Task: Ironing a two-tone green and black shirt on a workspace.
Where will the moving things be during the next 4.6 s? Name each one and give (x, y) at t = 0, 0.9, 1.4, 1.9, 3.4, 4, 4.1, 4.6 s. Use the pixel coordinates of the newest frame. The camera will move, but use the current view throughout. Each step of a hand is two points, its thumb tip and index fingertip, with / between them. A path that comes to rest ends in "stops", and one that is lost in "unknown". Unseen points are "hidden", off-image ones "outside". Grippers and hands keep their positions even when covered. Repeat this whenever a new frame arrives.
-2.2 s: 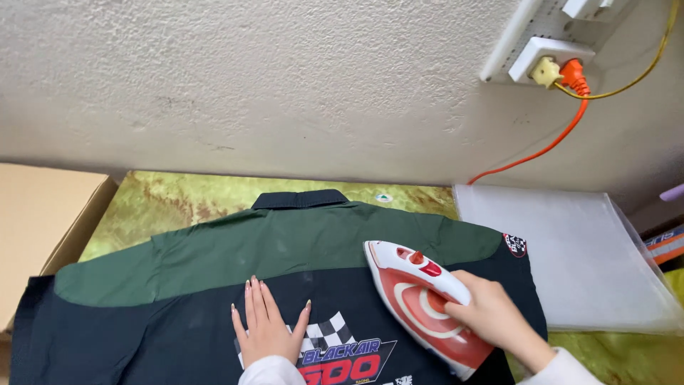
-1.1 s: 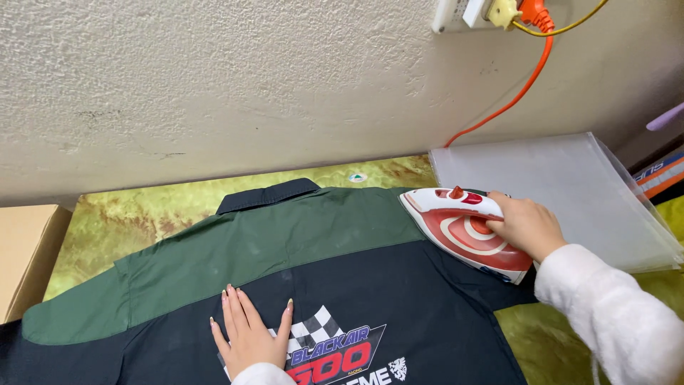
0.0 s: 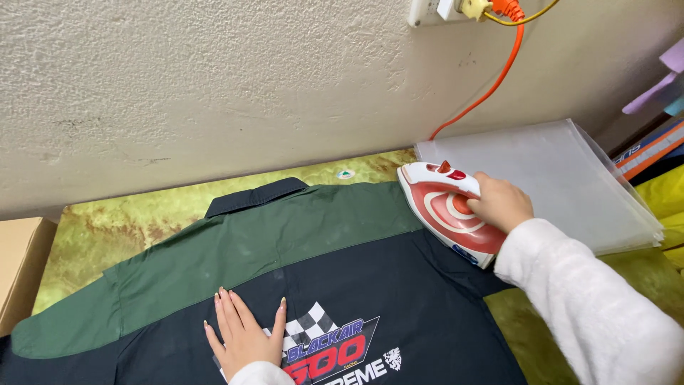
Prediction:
red and white steam iron: (449, 210) (486, 241) (494, 233) (498, 231) (539, 373) outside outside (479, 372)
left hand: (282, 309)/(228, 295) (281, 307)/(228, 296) (279, 309)/(225, 295) (279, 310)/(226, 297) outside outside outside outside
right hand: (476, 205)/(477, 192) (512, 236)/(508, 222) (515, 228)/(522, 221) (523, 227)/(533, 220) (565, 379)/(566, 373) outside (515, 381)/outside outside/(491, 372)

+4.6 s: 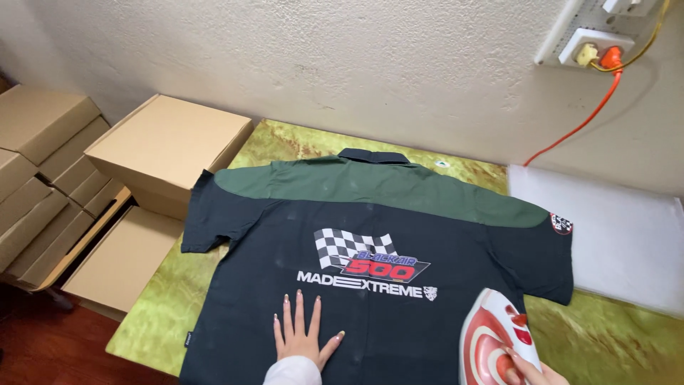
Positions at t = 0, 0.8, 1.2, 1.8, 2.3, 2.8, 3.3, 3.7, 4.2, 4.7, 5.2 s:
red and white steam iron: (497, 345) (323, 286) (258, 239) (311, 233) (294, 205) (322, 205) (302, 192) (293, 194) (306, 202) (255, 198) (190, 164)
left hand: (342, 337)/(317, 302) (315, 302)/(316, 294) (277, 244)/(272, 244) (327, 234)/(317, 237) (300, 187)/(294, 199) (333, 196)/(326, 195) (306, 175)/(303, 187) (307, 179)/(301, 187) (314, 184)/(309, 191) (263, 182)/(255, 190) (198, 170)/(194, 161)
right hand: (508, 363)/(507, 351) (344, 293)/(334, 292) (324, 239)/(330, 237) (363, 239)/(381, 226) (359, 238)/(378, 225) (360, 238)/(378, 224) (360, 237)/(377, 223) (362, 237)/(378, 224) (363, 237)/(380, 226) (365, 238)/(382, 225) (369, 241)/(386, 228)

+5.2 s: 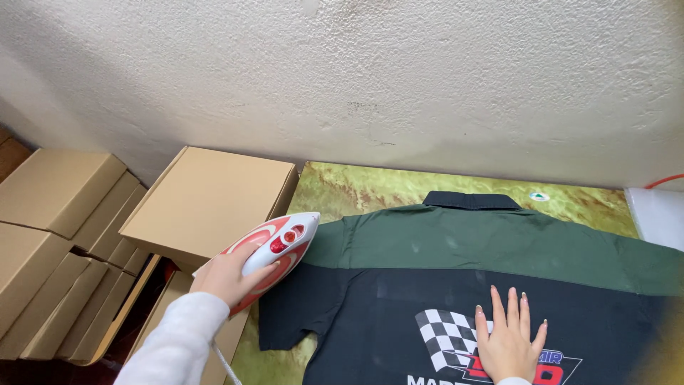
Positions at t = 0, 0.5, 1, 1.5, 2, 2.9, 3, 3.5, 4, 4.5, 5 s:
red and white steam iron: (262, 259) (296, 281) (265, 288) (281, 296) (301, 273) (259, 293) (274, 304) (412, 360) (418, 365) (396, 345) (381, 331)
left hand: (274, 268)/(263, 251) (299, 268)/(287, 266) (262, 269)/(248, 277) (284, 287)/(269, 281) (304, 257)/(284, 263) (264, 276)/(250, 277) (277, 286)/(265, 286) (435, 372)/(417, 357) (357, 341)/(343, 312) (337, 343)/(330, 340) (333, 344)/(321, 312)
right hand: (479, 314)/(496, 294) (479, 313)/(497, 294) (479, 313)/(497, 294) (479, 312)/(496, 293) (479, 313)/(497, 294) (481, 312)/(499, 293) (481, 312)/(499, 292) (469, 358)/(463, 336) (414, 380)/(449, 342) (401, 353)/(419, 315) (382, 334)/(397, 294)

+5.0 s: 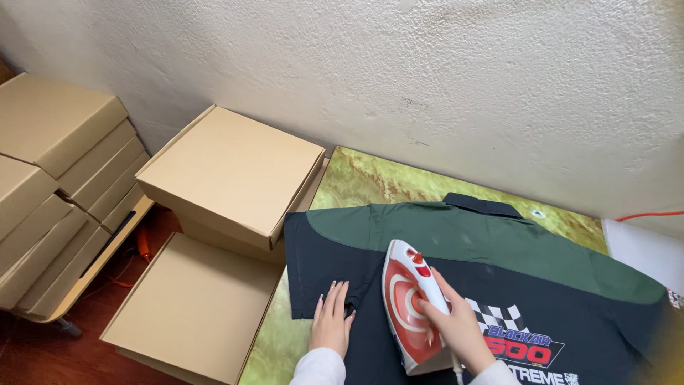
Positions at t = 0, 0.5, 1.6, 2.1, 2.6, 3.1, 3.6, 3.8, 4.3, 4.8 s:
red and white steam iron: (415, 304) (409, 298) (422, 352) outside (440, 344) outside (429, 376) outside (429, 378) (434, 348)
right hand: (421, 304)/(430, 274) (415, 294)/(426, 268) (441, 371)/(441, 337) outside (463, 360)/(467, 327) outside outside/(450, 351) outside outside/(453, 352) (465, 363)/(456, 325)

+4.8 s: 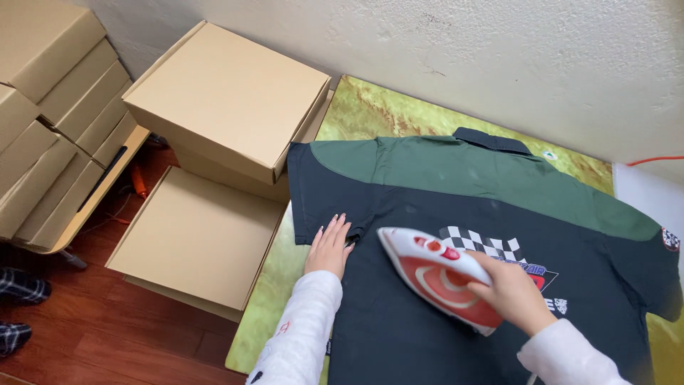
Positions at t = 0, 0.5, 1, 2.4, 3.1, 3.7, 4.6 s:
red and white steam iron: (440, 276) (426, 336) (464, 243) (427, 316) (422, 383) (448, 312) (465, 345)
left hand: (353, 246)/(349, 223) (351, 248)/(349, 225) (352, 244)/(349, 222) (355, 255)/(364, 235) (355, 275)/(362, 256) (355, 271)/(362, 252) (361, 304)/(362, 273)
right hand: (470, 289)/(463, 256) (470, 360)/(448, 318) (487, 248)/(493, 226) (464, 333)/(453, 296) outside (479, 329)/(478, 293) (503, 369)/(495, 330)

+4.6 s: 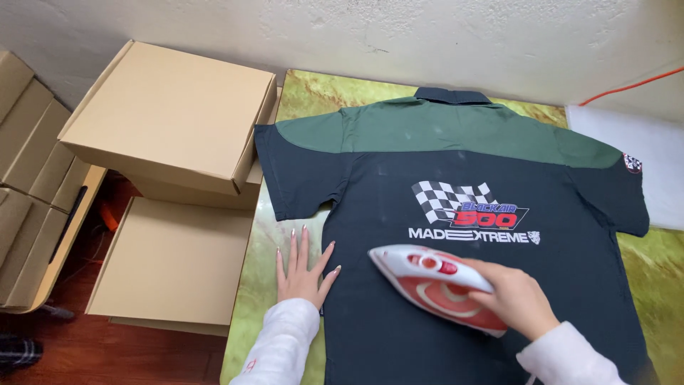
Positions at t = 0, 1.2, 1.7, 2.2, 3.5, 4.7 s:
red and white steam iron: (438, 284) (450, 293) (430, 362) (513, 321) (578, 337) (585, 356)
left hand: (338, 271)/(333, 242) (336, 305)/(333, 276) (331, 308)/(330, 277) (311, 295)/(311, 271) (377, 293)/(366, 268) (381, 295)/(360, 270)
right hand: (474, 297)/(463, 264) (480, 303)/(479, 274) outside/(448, 354) (539, 333)/(526, 295) (603, 350)/(609, 333) (640, 382)/(617, 340)

